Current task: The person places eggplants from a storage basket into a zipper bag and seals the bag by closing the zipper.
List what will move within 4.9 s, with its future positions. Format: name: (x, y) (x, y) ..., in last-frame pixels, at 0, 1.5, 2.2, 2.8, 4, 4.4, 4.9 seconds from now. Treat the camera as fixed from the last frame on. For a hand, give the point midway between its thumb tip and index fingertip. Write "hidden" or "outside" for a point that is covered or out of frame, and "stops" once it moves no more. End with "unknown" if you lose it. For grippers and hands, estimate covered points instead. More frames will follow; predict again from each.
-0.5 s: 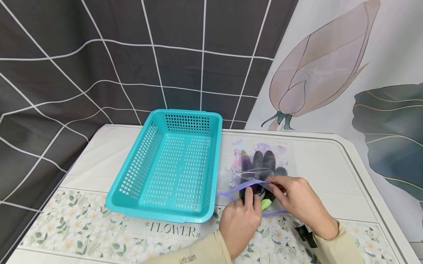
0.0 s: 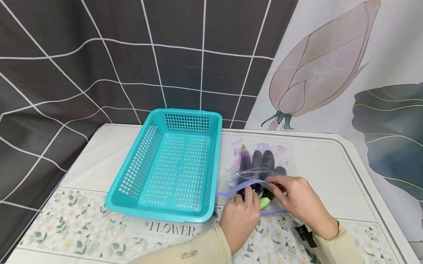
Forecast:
left hand: (256, 196) (253, 206) (255, 192) (253, 188) (249, 183) (249, 183) (253, 183)
right hand: (271, 185) (271, 184) (269, 186) (271, 188) (303, 215) (304, 206) (311, 199)

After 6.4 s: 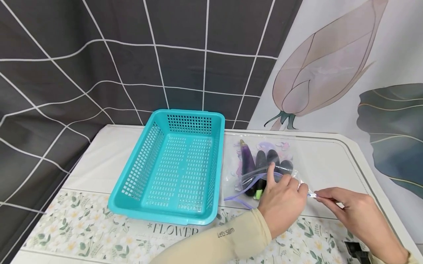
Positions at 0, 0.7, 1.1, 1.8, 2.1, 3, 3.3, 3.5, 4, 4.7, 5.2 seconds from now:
left hand: (303, 192) (314, 197) (314, 197) (311, 197) (308, 194) (305, 193) (304, 194) (304, 194) stops

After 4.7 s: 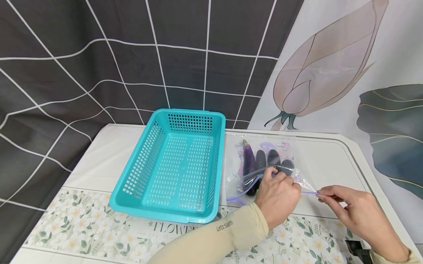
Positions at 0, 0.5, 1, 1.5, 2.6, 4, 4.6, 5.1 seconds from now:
left hand: (301, 193) (300, 194) (299, 193) (297, 192) (293, 190) (287, 189) stops

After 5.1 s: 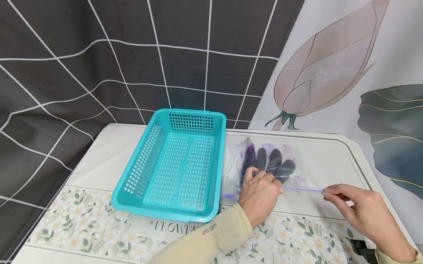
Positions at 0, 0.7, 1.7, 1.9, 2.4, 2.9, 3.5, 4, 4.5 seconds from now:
left hand: (285, 189) (282, 189) (279, 189) (280, 190) (278, 190) (276, 190) (274, 191) (272, 192) (270, 192)

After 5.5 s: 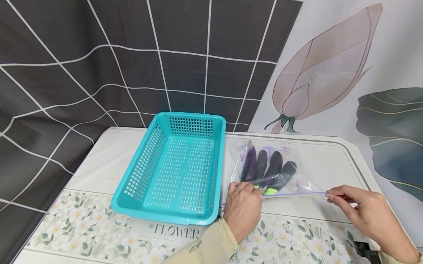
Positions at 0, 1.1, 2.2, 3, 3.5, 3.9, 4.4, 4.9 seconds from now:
left hand: (265, 196) (260, 199) (252, 202) (250, 207) (248, 209) (245, 211) (242, 213) (240, 214)
right hand: (334, 197) (335, 197) (335, 198) (335, 198) (336, 199) (336, 201) (334, 206) (332, 208)

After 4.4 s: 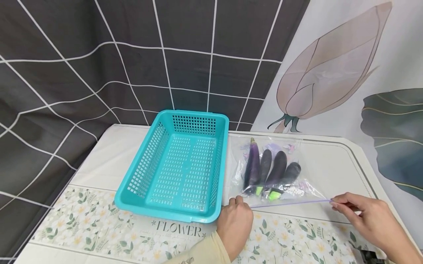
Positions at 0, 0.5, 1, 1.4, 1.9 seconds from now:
left hand: (244, 212) (242, 212) (239, 214) (235, 211) unknown

